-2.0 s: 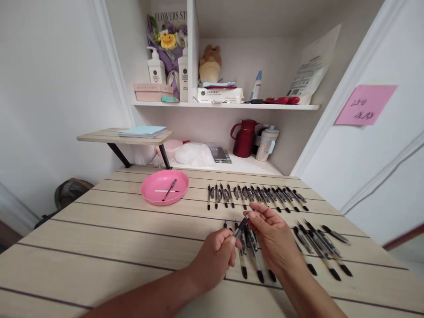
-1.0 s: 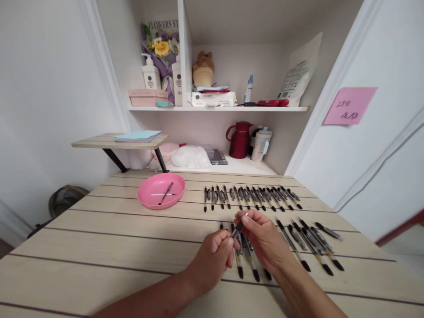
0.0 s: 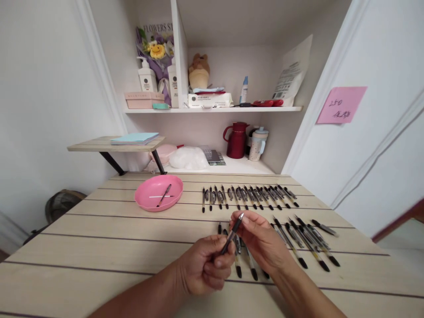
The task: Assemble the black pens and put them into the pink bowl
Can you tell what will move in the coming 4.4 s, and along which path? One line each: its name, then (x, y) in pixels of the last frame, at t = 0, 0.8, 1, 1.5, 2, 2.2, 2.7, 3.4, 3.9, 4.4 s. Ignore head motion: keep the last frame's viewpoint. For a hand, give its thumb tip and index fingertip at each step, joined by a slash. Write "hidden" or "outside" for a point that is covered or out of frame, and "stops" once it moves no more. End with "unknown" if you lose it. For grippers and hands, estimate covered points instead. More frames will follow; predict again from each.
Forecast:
black pen: (229, 240) (229, 239) (226, 234) (227, 232) (231, 237) (230, 237) (231, 237) (230, 235) (162, 185) hidden
clear and black pen cap: (324, 227) (324, 227) (324, 227) (322, 224) (252, 208) (249, 211) (241, 220) (236, 224) (164, 180) hidden
left hand: (227, 242)/(233, 253) (228, 238)/(232, 249) (225, 235)/(229, 245) (226, 234)/(230, 245) (230, 240)/(234, 252) (229, 240)/(233, 251) (230, 241)/(234, 252) (229, 240)/(234, 245) (167, 187)/(167, 190) unknown
right hand: (242, 219)/(239, 216) (242, 217)/(237, 216) (250, 208)/(245, 207) (326, 227)/(318, 219) (256, 204)/(256, 199) (255, 203)/(256, 199) (242, 216)/(240, 209) (240, 219)/(236, 214) (314, 220)/(311, 219) (328, 229)/(328, 235)

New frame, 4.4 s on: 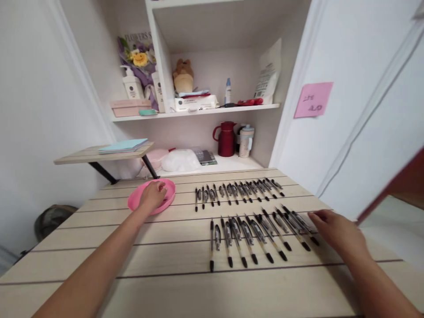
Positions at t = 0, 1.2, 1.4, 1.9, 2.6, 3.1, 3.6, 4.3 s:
black pen: (305, 228) (305, 228) (307, 222) (302, 216) (208, 227) (216, 229) (214, 228) (216, 230)
right hand: (309, 214)/(311, 219) (312, 226)/(316, 233) (322, 230)/(319, 231) (312, 230)/(316, 238) (233, 215)/(234, 214) (229, 206)/(229, 201) (229, 210)/(228, 201) (230, 213)/(228, 214)

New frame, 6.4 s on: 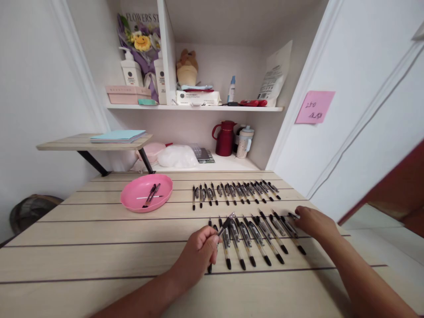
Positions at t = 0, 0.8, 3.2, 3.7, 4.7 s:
black pen: (219, 231) (222, 236) (147, 193) hidden hidden
clear and black pen cap: (293, 216) (237, 215) (152, 189) hidden hidden
black pen: (293, 236) (293, 236) (293, 236) (293, 236) (235, 225)
left hand: (218, 237)/(219, 246) (218, 241)/(220, 250) (148, 193)/(145, 200) (178, 203)/(179, 201) (249, 228)/(249, 231)
right hand: (298, 219)/(298, 217) (238, 213)/(236, 209) (291, 210)/(289, 213) (292, 220)/(297, 228) (253, 249)/(258, 259)

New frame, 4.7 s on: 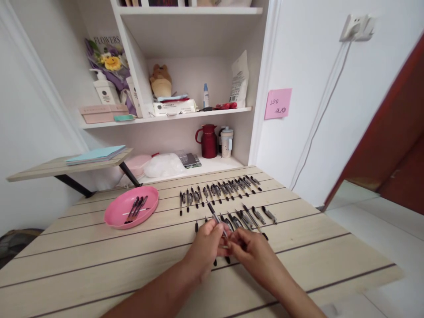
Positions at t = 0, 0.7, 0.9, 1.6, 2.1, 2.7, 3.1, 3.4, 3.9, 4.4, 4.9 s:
black pen: (219, 224) (200, 239) (203, 244) (210, 224) (208, 216) (206, 216) (209, 218) stops
left hand: (225, 224)/(228, 227) (200, 236)/(206, 244) (203, 240)/(208, 247) (204, 228)/(212, 233) (203, 220)/(210, 224) (203, 221)/(209, 226) (204, 222)/(212, 224) (205, 223)/(212, 225) (205, 224)/(213, 226) stops
right hand: (231, 243)/(236, 252) (284, 225)/(282, 218) (285, 226)/(283, 221) (240, 207)/(239, 205) (210, 190)/(210, 189) (208, 197)/(211, 201) (212, 197)/(212, 198) (213, 198)/(211, 198) (212, 205)/(212, 202) (220, 197)/(222, 201) unknown

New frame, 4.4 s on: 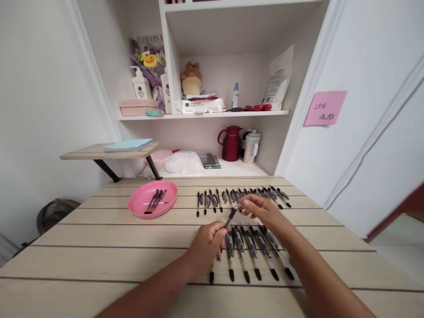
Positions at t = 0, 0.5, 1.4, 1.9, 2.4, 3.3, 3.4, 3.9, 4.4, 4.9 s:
black pen: (225, 226) (227, 227) (227, 230) (218, 209) (155, 198) hidden hidden hidden hidden hidden
clear and black pen cap: hidden hidden (236, 215) (223, 197) (158, 192) hidden hidden hidden hidden hidden
black pen: (282, 259) (282, 259) (282, 259) (282, 259) (282, 259) (282, 259) (282, 259) (282, 259) (282, 259) (250, 238)
left hand: (225, 230)/(231, 237) (226, 232)/(233, 238) (228, 235)/(235, 241) (217, 218)/(222, 221) (158, 204)/(154, 206) (219, 241)/(221, 242) (225, 244)/(228, 246) (229, 248)/(233, 252) (227, 248)/(230, 251) (238, 239)/(241, 235)

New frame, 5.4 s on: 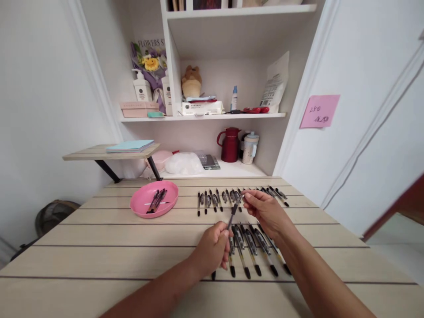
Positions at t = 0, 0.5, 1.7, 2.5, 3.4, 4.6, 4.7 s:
black pen: (229, 226) (229, 226) (230, 226) (232, 226) (232, 226) (223, 219) (224, 218)
left hand: (231, 232)/(233, 238) (228, 234)/(232, 240) (229, 233)/(233, 236) (231, 235)/(235, 240) (230, 234)/(235, 240) (223, 225)/(226, 232) (223, 225)/(226, 232)
right hand: (245, 194)/(244, 194) (240, 197)/(240, 201) (242, 202)/(243, 205) (247, 204)/(240, 201) (246, 206)/(240, 202) (264, 205)/(269, 209) (275, 221)/(277, 218)

